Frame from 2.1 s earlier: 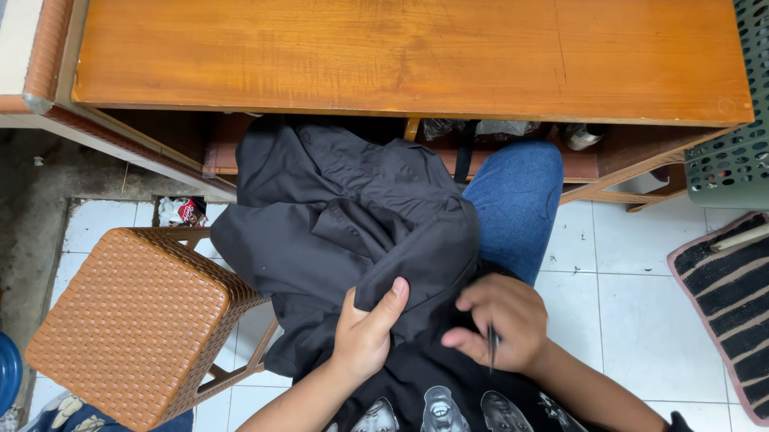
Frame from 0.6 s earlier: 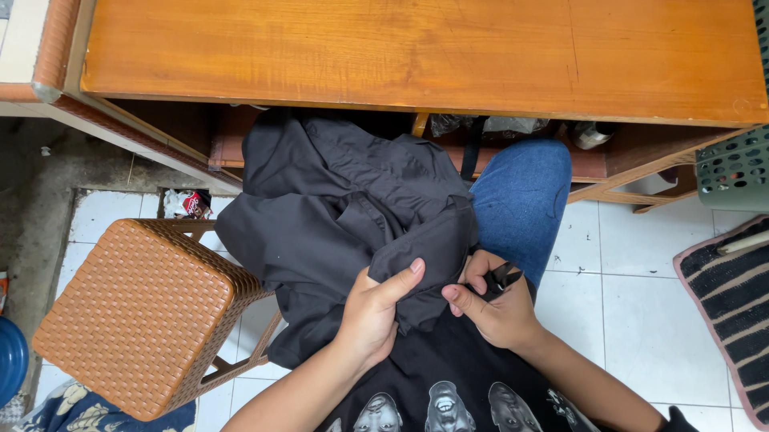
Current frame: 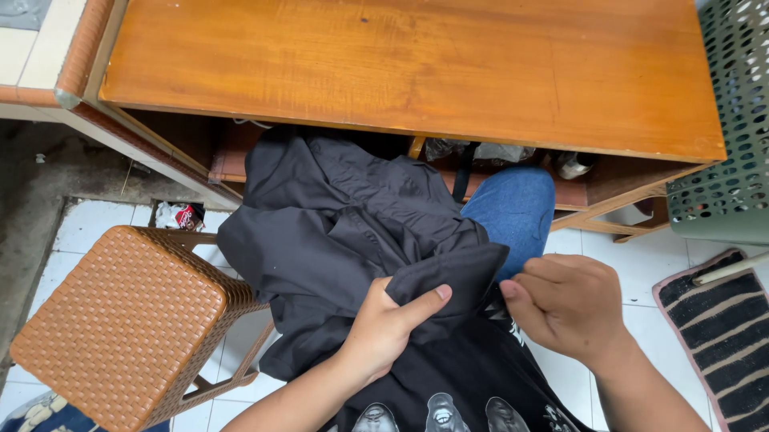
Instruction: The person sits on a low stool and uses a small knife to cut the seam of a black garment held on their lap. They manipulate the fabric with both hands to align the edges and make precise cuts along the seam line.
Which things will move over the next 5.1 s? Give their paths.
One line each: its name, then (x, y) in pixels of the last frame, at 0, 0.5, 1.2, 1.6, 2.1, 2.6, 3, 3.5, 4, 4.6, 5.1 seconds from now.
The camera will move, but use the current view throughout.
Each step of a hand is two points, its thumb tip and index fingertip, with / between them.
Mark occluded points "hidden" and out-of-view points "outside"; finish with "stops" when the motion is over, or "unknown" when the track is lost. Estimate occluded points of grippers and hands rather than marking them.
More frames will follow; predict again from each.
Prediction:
small black thread snips: (485, 299) (483, 315) (475, 318) (473, 318) (472, 318) (471, 322) (469, 316) (468, 320) stops
left hand: (449, 289)/(458, 284) (452, 299)/(441, 314) (453, 299)/(453, 270) (453, 301)/(451, 270) (454, 300)/(453, 271) (453, 301)/(452, 275) (455, 302)/(454, 279) (454, 304)/(454, 279) (454, 305)/(451, 280) (455, 299)/(459, 295) (456, 300)/(454, 307)
right hand: (512, 278)/(540, 305) (488, 286)/(519, 318) (481, 290)/(510, 319) (477, 291)/(510, 320) (478, 290)/(508, 321) (474, 293)/(506, 321) (475, 292)/(510, 322) (473, 295)/(506, 325) (472, 295)/(508, 325) (473, 294)/(504, 323) (471, 299)/(507, 330)

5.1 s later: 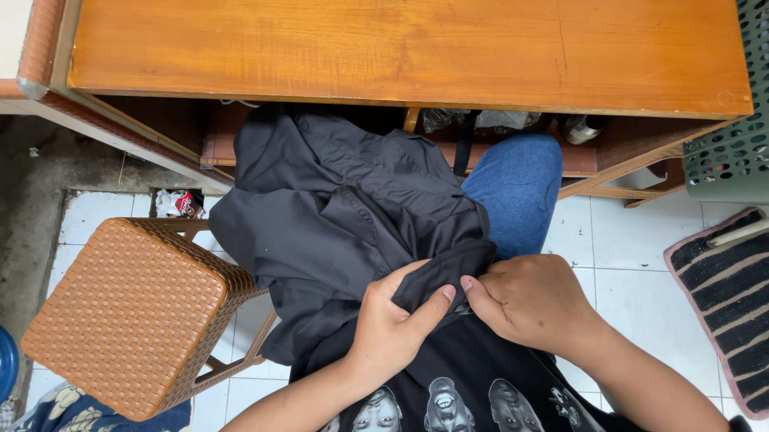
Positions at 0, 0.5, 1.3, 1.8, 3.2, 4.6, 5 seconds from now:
small black thread snips: (465, 306) (464, 307) (461, 305) (461, 306) (496, 310) (556, 229) (539, 232)
left hand: (452, 285)/(450, 292) (451, 287)/(451, 279) (447, 285)/(448, 282) (449, 284)/(443, 295) (419, 261)/(451, 265) (381, 251)/(408, 247) (380, 250)/(409, 245)
right hand: (470, 281)/(509, 310) (466, 282)/(503, 309) (464, 279)/(501, 309) (464, 281)/(500, 311) (451, 295)/(449, 296) (537, 222)/(536, 242) (514, 214)/(523, 241)

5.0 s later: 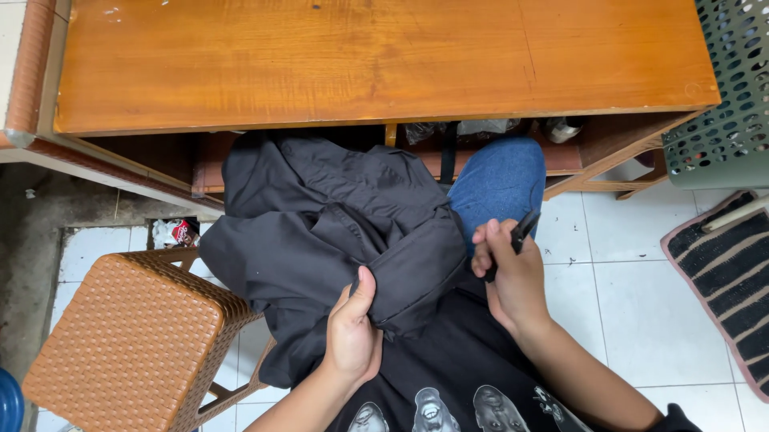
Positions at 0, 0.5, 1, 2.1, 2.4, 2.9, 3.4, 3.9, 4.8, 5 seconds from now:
small black thread snips: (517, 238) (518, 233) (534, 234) (496, 305) (463, 306) (453, 304) (453, 301) (496, 295) (509, 248) (524, 241)
left hand: (362, 268)/(392, 260) (364, 269)/(389, 259) (364, 270)/(391, 258) (427, 300)/(429, 273) (436, 316)/(420, 290) (433, 315)/(420, 281) (435, 314)/(422, 277) (434, 313)/(418, 285) (385, 267)/(399, 255) (383, 267)/(396, 255)
right hand: (491, 221)/(503, 247) (484, 233)/(485, 247) (492, 222)/(516, 246) (524, 330)/(485, 299) (477, 286)/(486, 308) (468, 283)/(485, 313) (468, 281)/(492, 315) (506, 307)/(486, 300) (454, 263)/(497, 257) (483, 224)/(503, 253)

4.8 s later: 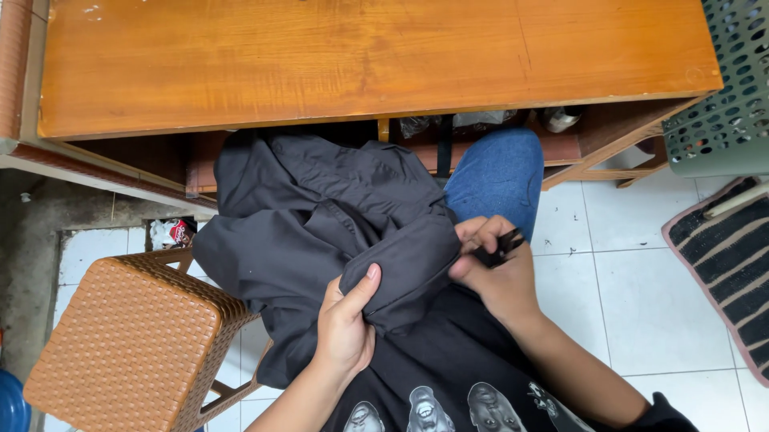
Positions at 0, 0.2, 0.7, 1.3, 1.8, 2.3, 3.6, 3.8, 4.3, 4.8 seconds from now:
black garment: (326, 248) (328, 249) (330, 252) (328, 250) (324, 253) (326, 255) (334, 261) stops
small black thread snips: (502, 246) (517, 238) (540, 234) (547, 226) (554, 250) (495, 258) (487, 263) (486, 264) stops
left hand: (376, 268)/(391, 255) (373, 268)/(387, 255) (374, 267)/(390, 256) (371, 268)/(388, 257) (345, 277)/(390, 239) (346, 277)/(389, 266) (434, 312)/(438, 301) (434, 312)/(436, 309) (434, 308)/(415, 330) (432, 310)/(434, 307)
right hand: (447, 263)/(490, 255) (476, 222)/(496, 251) (511, 207)/(530, 231) (513, 198)/(539, 231) (519, 252)/(513, 270) (440, 291)/(492, 267) (466, 228)/(527, 256) (467, 230)/(521, 258) stops

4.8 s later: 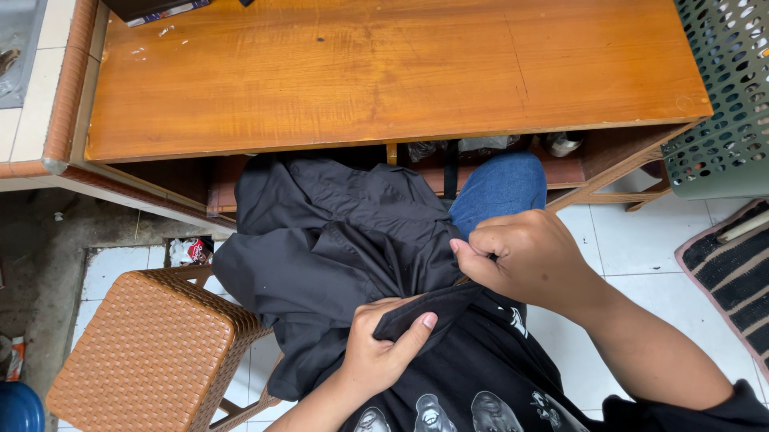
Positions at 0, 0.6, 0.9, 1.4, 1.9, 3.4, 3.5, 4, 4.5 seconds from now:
small black thread snips: (477, 271) (482, 261) (537, 220) (505, 214) (490, 228) (477, 278) (477, 276) (497, 259) (496, 247)
left hand: (432, 314)/(435, 313) (432, 312)/(429, 320) (421, 306)/(393, 335) (386, 297)/(402, 316) (368, 292)/(382, 314) (353, 290)/(407, 267) (361, 293)/(414, 264) (346, 280)/(384, 267) (337, 274)/(385, 260)
right hand: (461, 241)/(510, 265) (466, 229)/(519, 252) (599, 177)/(497, 199) (487, 196)/(479, 203) (473, 216)/(456, 220) (444, 276)/(445, 284) (446, 269)/(453, 283) (509, 217)/(486, 253) (476, 236)/(462, 254)

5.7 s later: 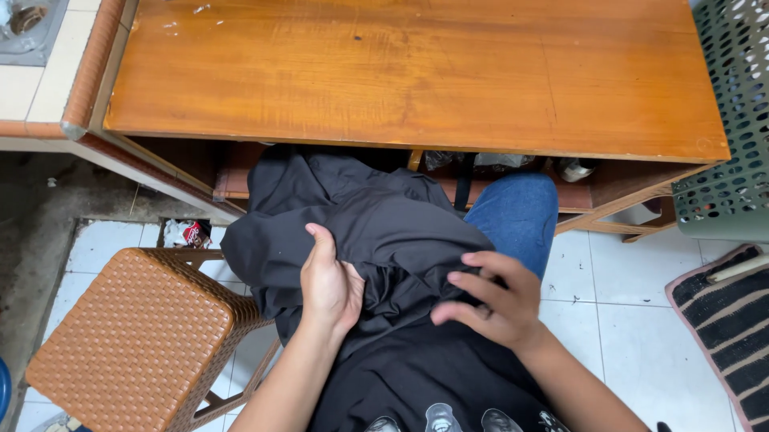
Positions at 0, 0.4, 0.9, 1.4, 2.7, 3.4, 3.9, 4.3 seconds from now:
black garment: (351, 252) (349, 258) (347, 255) (350, 257) (338, 265) (339, 257) (337, 262) (341, 248)
small black thread snips: (493, 288) (557, 280) (563, 249) (513, 298) (559, 118) (564, 106) stops
left hand: (311, 227)/(348, 215) (363, 243)/(394, 251) (429, 298)/(429, 298) (421, 288)/(407, 310) (370, 252)/(378, 237) (384, 251)/(409, 269) (395, 273)/(367, 304) (341, 223)/(317, 251)
right hand: (433, 305)/(450, 272) (513, 268)/(522, 263) (538, 226)/(529, 227) (453, 295)/(472, 274) (557, 128)/(558, 115) (478, 296)/(385, 262) (424, 310)/(405, 294) (504, 242)/(519, 162)

